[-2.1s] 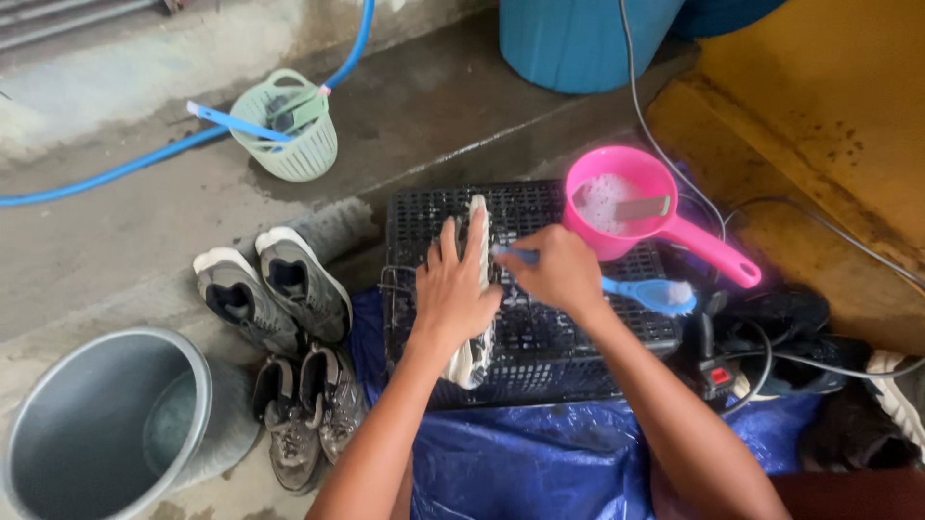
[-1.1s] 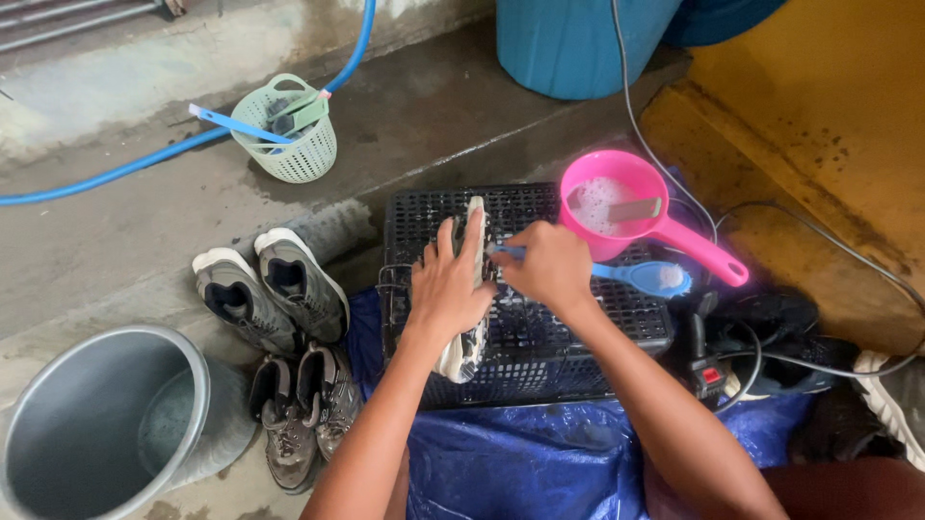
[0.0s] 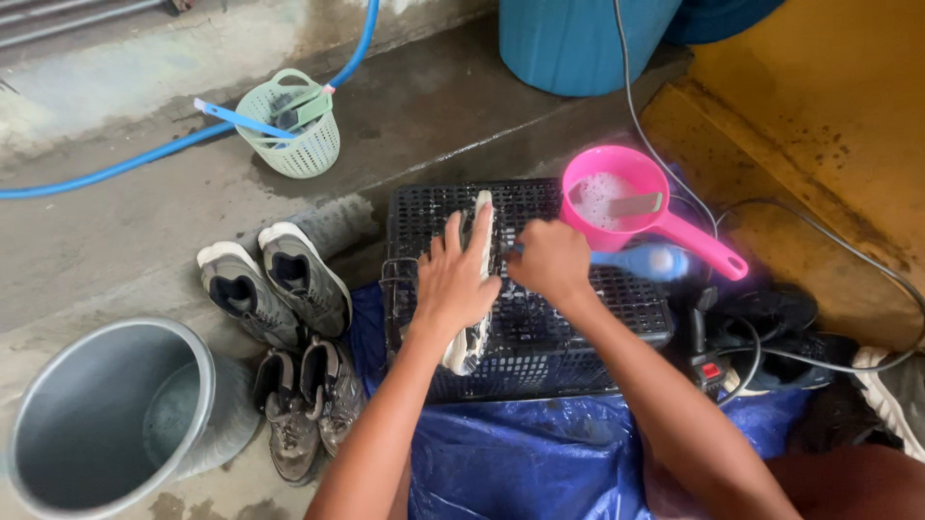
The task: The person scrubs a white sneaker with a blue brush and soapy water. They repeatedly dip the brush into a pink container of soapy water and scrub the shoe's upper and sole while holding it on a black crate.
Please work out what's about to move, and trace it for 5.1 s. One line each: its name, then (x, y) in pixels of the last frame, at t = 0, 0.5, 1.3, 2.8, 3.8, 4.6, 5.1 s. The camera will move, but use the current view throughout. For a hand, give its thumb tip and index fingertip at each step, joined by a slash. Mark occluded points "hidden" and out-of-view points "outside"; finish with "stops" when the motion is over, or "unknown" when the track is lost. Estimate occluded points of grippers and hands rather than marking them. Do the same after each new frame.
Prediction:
white and grey sneaker with black tread: (471, 285) (466, 282) (462, 279) (459, 253) stops
blue scrub brush: (600, 259) (592, 274) (594, 251) (682, 197) (583, 253) (576, 235) (577, 252)
left hand: (496, 278)/(486, 205) (493, 292)/(479, 203) (478, 282)/(486, 196) (469, 273)/(482, 230) stops
right hand: (511, 255)/(522, 250) (505, 263)/(511, 259) (511, 269)/(506, 257) (590, 192)/(587, 180) (503, 260)/(501, 252) (498, 254)/(494, 245) (495, 259)/(497, 252)

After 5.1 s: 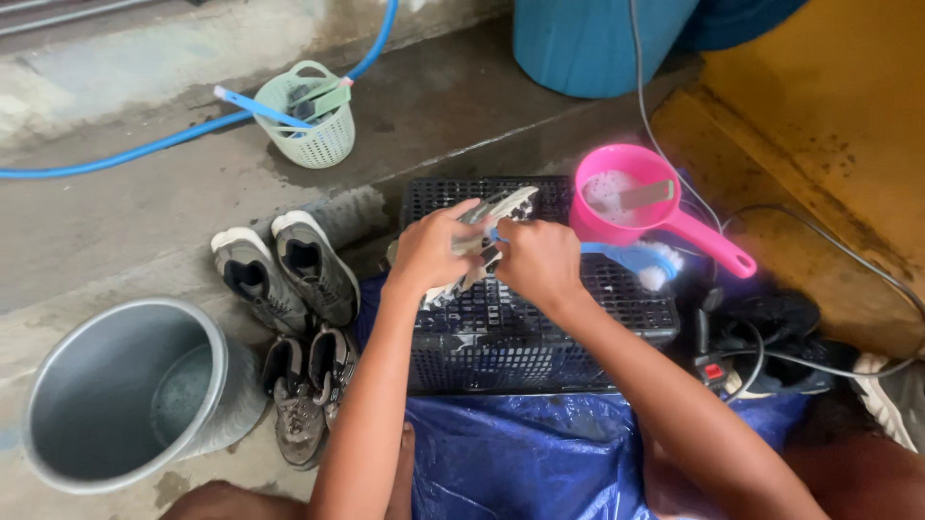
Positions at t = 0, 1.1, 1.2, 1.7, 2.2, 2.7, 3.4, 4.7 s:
blue scrub brush: (588, 247) (592, 261) (593, 259) (592, 272) (567, 288) (544, 256) (594, 268) (590, 236)

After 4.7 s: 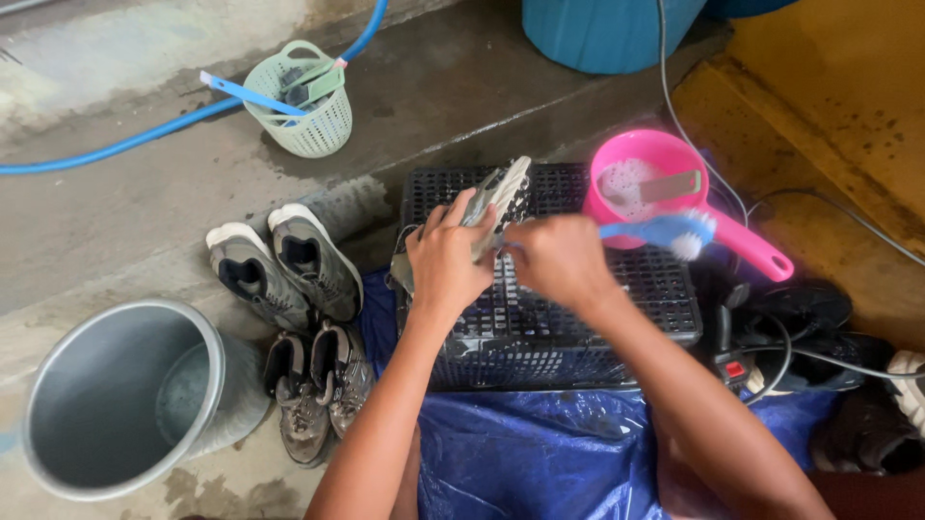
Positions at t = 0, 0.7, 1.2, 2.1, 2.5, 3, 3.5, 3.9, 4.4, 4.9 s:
white and grey sneaker with black tread: (477, 228) (477, 228) (476, 226) (480, 229) (479, 228) (501, 193) (497, 203) (511, 228) (477, 216) (476, 229)
blue scrub brush: (606, 231) (604, 222) (602, 223) (602, 277) (603, 274) (626, 266) (726, 170) (702, 187) (614, 273) (599, 259)
left hand: (489, 257)/(498, 214) (492, 255)/(496, 211) (489, 254)/(496, 212) (481, 265)/(495, 205) (494, 247)/(492, 207) (524, 186)/(482, 104) (500, 228)/(435, 196) (512, 292)/(490, 207) (506, 288)/(482, 218) (499, 210)/(495, 167)
right hand: (517, 252)/(512, 246) (516, 255)/(514, 250) (515, 252)/(515, 252) (517, 244)/(523, 237) (523, 229)/(536, 226) (548, 207)/(548, 195) (619, 200)/(630, 178) (613, 194)/(611, 178) (519, 242)/(520, 228) (511, 234)/(510, 218)

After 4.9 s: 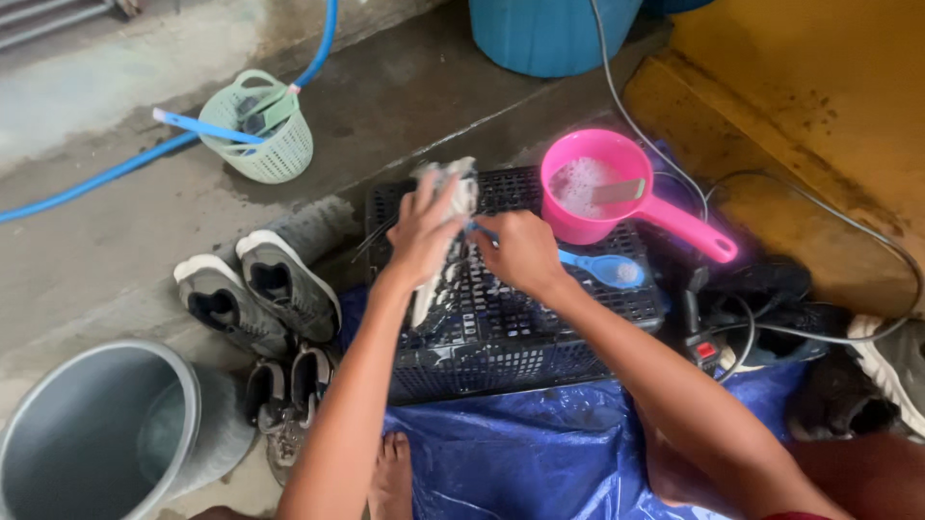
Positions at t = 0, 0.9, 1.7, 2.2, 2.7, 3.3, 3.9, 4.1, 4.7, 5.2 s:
blue scrub brush: (564, 257) (564, 255) (564, 228) (562, 229) (560, 220) (565, 240) (562, 266) (563, 275) (569, 257) (674, 192)
right hand: (476, 240)/(474, 225) (475, 252)/(480, 247) (480, 252)/(483, 245) (488, 262)/(487, 264) (489, 266)/(493, 263) (480, 261)/(487, 257) (464, 275)/(467, 268) (468, 277)/(470, 266) (468, 277)/(472, 269) (586, 205)/(578, 197)

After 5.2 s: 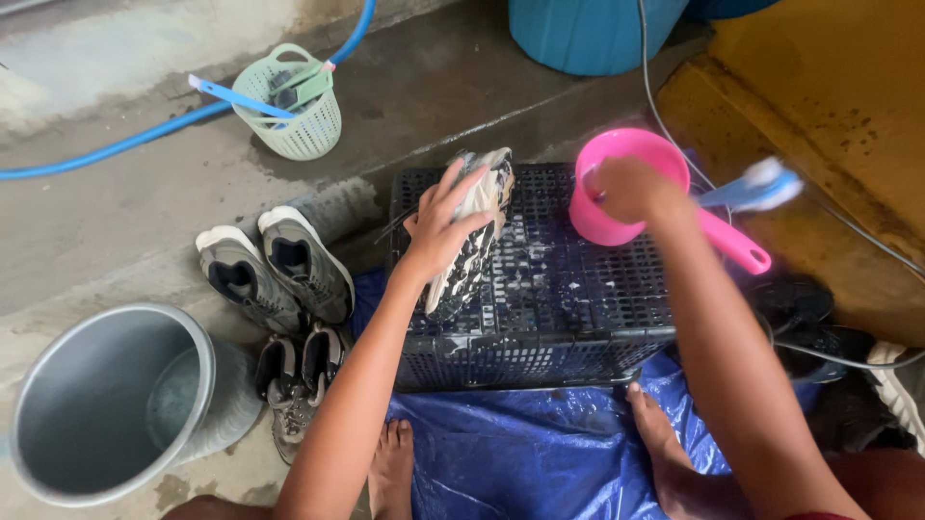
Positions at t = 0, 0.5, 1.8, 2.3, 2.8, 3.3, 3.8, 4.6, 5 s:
blue scrub brush: (698, 201) (631, 230) (590, 222) (595, 220) (593, 220) (589, 218) (588, 220) (587, 215) (596, 211)
right hand: (608, 208)/(599, 199) (521, 249)/(523, 233) (501, 243)/(500, 238) (508, 237)/(506, 227) (503, 247)/(503, 231) (503, 250)/(500, 241) (500, 259)/(499, 246) (499, 257)/(499, 244) (502, 237)/(505, 224)

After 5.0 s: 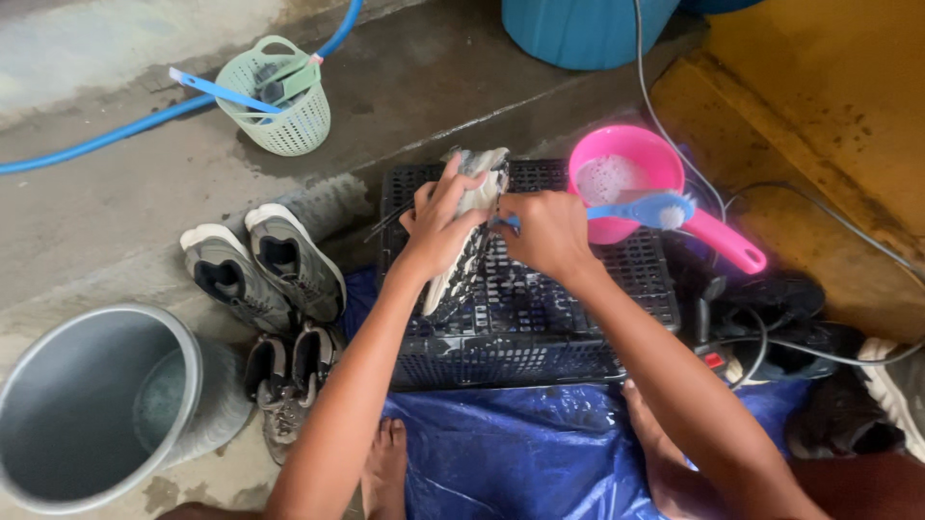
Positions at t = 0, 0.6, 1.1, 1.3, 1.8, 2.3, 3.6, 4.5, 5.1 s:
blue scrub brush: (594, 212) (590, 235) (591, 256) (592, 256) (588, 256) (588, 261) (586, 270) (588, 249) (587, 270)
right hand: (499, 238)/(502, 224) (493, 242)/(502, 232) (490, 244)/(501, 231) (493, 238)/(503, 226) (488, 234)/(499, 221) (489, 242)/(499, 230) (480, 246)/(488, 233) (493, 258)/(498, 245) (482, 272)/(489, 261)

